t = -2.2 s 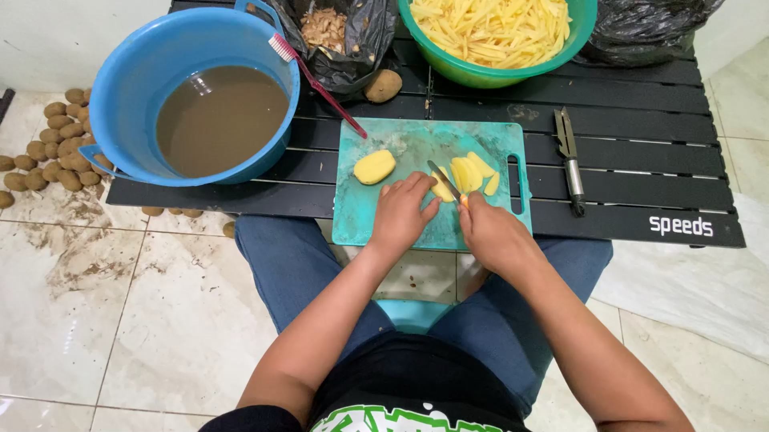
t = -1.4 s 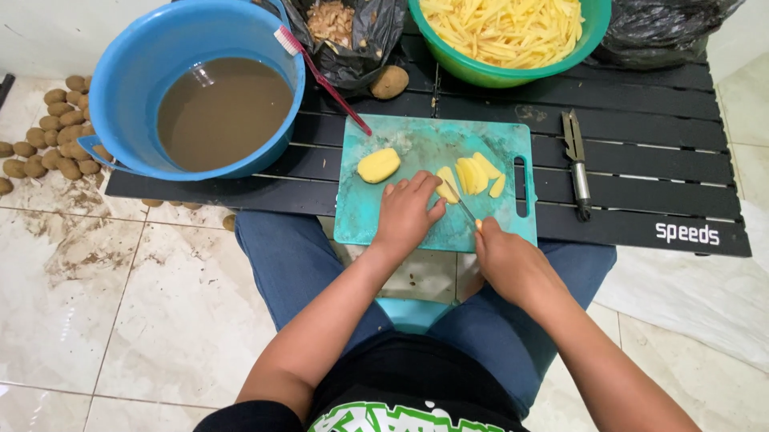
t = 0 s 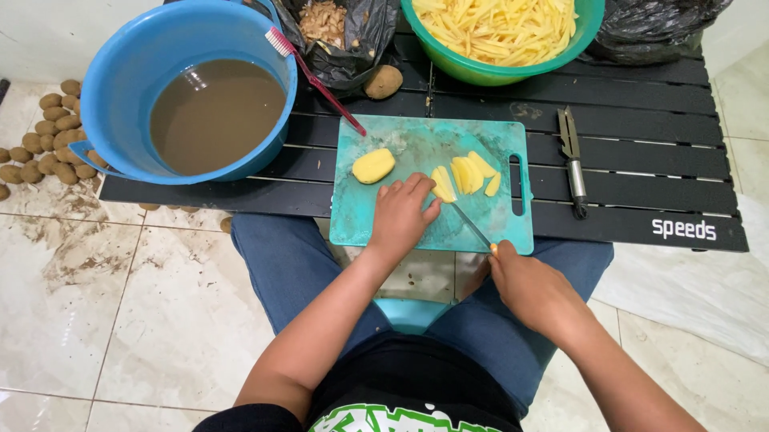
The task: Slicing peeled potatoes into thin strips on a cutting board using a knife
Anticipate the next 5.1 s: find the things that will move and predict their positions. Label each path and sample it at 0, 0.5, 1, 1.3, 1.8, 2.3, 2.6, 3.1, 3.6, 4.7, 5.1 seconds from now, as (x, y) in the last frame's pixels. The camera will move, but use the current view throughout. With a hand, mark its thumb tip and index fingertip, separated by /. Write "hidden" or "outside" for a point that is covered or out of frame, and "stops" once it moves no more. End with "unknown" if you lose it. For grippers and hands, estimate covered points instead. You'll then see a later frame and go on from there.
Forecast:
orange-handled knife: (487, 241) (465, 209) (457, 207) (477, 242) (463, 215) (457, 215) (473, 236) (499, 227) (493, 212) (469, 234) (472, 221)
left hand: (439, 202)/(432, 189) (436, 201)/(433, 190) (436, 198)/(435, 187) (435, 198)/(432, 189) (433, 198)/(432, 191) (434, 199)/(426, 192) (434, 198)/(424, 192) (429, 197)/(427, 192) (430, 197)/(428, 192) (435, 164)/(428, 160) (434, 194)/(424, 196)
right hand: (490, 261)/(501, 268) (469, 227)/(477, 230) (459, 224)/(467, 230) (480, 261)/(487, 265) (466, 231)/(475, 239) (457, 230)/(467, 235) (473, 256)/(483, 263) (505, 241)/(512, 258) (499, 226)/(499, 239) (473, 251)/(483, 265) (475, 234)/(487, 250)

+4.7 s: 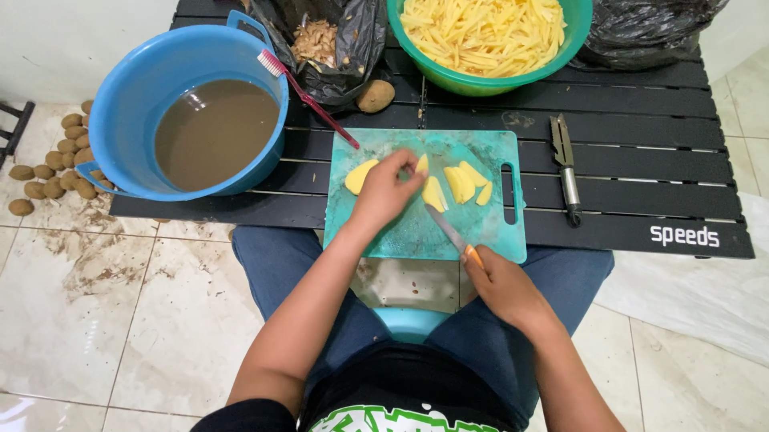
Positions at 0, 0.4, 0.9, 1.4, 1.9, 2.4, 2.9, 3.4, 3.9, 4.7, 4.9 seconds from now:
orange-handled knife: (461, 244) (464, 231) (451, 226) (436, 211) (460, 245) (441, 217) (436, 216) (466, 251) (439, 219) (484, 253) (505, 231)
left hand: (425, 176)/(418, 172) (426, 205)/(417, 207) (416, 214)/(414, 199) (419, 212)/(417, 200) (420, 212)/(414, 203) (420, 209)/(413, 203) (419, 210)/(412, 203) (420, 210)/(412, 203) (418, 207)/(413, 203) stops
right hand: (465, 261)/(476, 274) (467, 244)/(480, 260) (457, 240)/(460, 246) (440, 224)/(448, 230) (462, 263)/(473, 269) (442, 229)/(453, 241) (437, 225)/(449, 238) (467, 264)/(478, 273) (441, 230)/(453, 244) (502, 261)/(501, 279) (521, 238)/(517, 262)

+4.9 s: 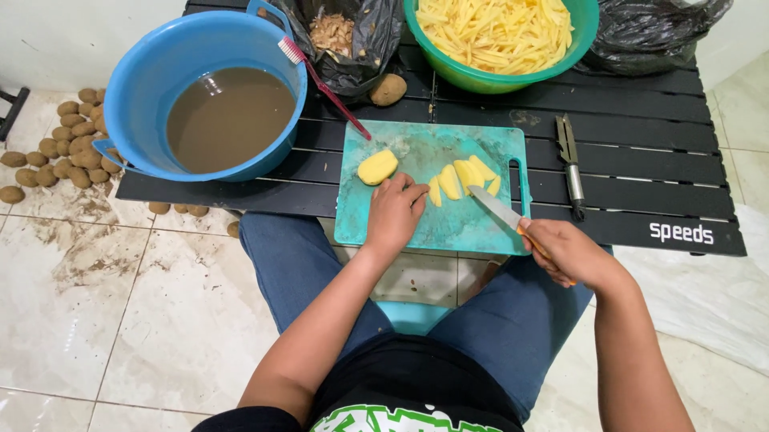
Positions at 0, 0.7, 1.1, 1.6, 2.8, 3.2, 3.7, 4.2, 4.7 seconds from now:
orange-handled knife: (514, 221) (506, 208) (490, 209) (493, 211) (526, 80) (545, 121) (532, 172) (542, 177) (530, 181)
small stack of potato slices: (440, 188) (447, 185) (449, 184) (462, 174) (486, 48) (486, 48) (486, 48) (486, 48) hidden
left hand: (425, 197)/(425, 194) (425, 202)/(433, 193) (423, 203)/(435, 192) (469, 216)/(471, 180) (468, 81)/(463, 42) (461, 187)/(451, 166) (457, 180)/(450, 172) (472, 51)/(474, 32) (496, 59)/(480, 5)
right hand: (530, 228)/(525, 252) (515, 210)/(521, 233) (491, 207)/(498, 230) (494, 204)/(496, 230) (526, 91)/(544, 102) (545, 138)/(544, 147) (533, 187)/(526, 192) (540, 192)/(532, 199) (529, 196)/(521, 202)

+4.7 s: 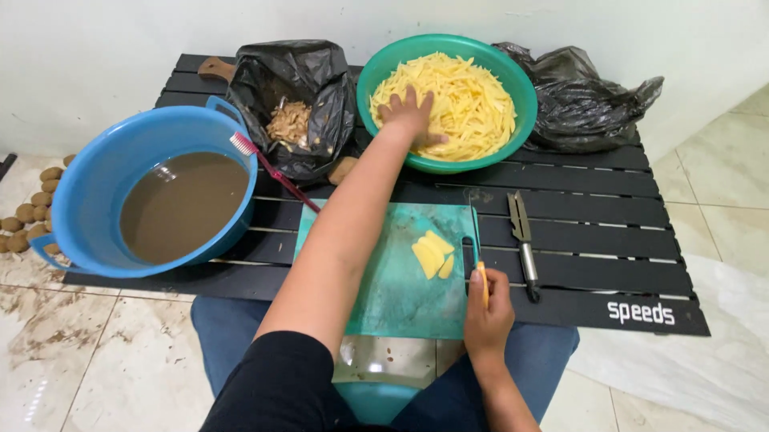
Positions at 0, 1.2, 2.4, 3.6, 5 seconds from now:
orange-handled knife: (481, 260) (479, 256) (480, 253) (460, 260) (402, 258)
flat potato slice: (427, 258) (427, 258) (431, 259) (403, 272) (390, 254)
left hand: (447, 139)/(431, 91) (471, 75)/(470, 54) (424, 267)/(435, 255) (394, 266)/(403, 268) (393, 268)/(388, 252)
right hand: (479, 276)/(474, 280) (478, 273)/(475, 274) (480, 267)/(477, 271) (464, 276)/(464, 280) (406, 266)/(404, 264)

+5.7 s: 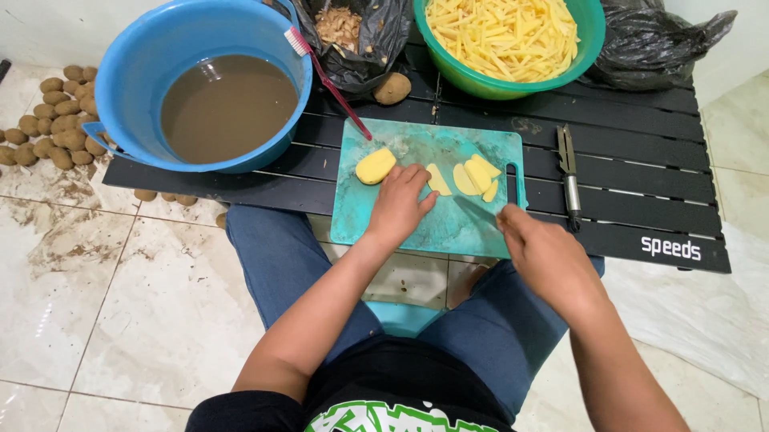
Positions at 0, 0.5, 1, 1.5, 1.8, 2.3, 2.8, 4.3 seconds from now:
orange-handled knife: (495, 216) (457, 182) (491, 232) (456, 181) (456, 184) (486, 225) (455, 181) (452, 193)
right hand: (508, 233)/(500, 224) (465, 194)/(459, 193) (502, 246)/(495, 238) (465, 189)/(458, 186) (463, 194)/(457, 193) (495, 238)/(487, 231) (463, 190)/(456, 190) (459, 206)/(456, 202)

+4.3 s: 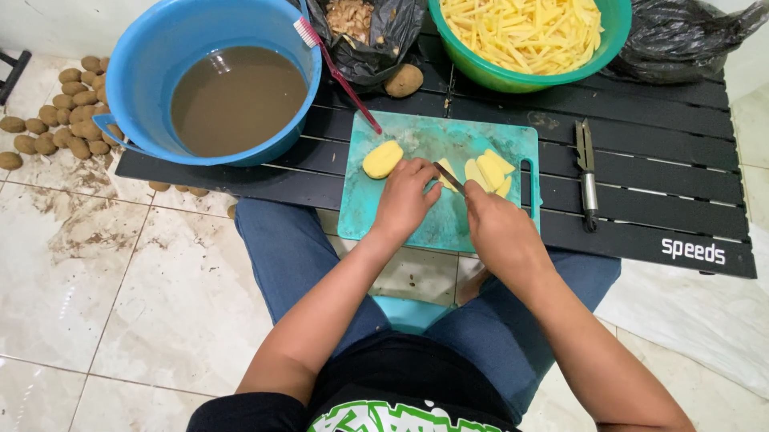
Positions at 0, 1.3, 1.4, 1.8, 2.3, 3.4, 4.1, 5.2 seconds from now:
orange-handled knife: (463, 191) (497, 203) (493, 202) (494, 202) (488, 208) (563, 134) (525, 202) (482, 206)
rounded potato slice: (473, 173) (473, 173) (473, 173) (473, 173) (473, 173) (473, 173) (472, 187) (409, 167)
left hand: (441, 186)/(437, 180) (444, 190)/(440, 181) (443, 189)/(440, 181) (436, 176)/(444, 160) (446, 192)/(446, 185) (480, 149)/(480, 138) (472, 196)/(459, 176) (408, 160)/(405, 141)
right hand: (469, 205)/(466, 200) (510, 201)/(503, 197) (506, 200)/(499, 195) (510, 201)/(501, 196) (501, 206)/(493, 202) (558, 158)/(563, 141) (528, 220)/(532, 203) (493, 226)/(490, 209)

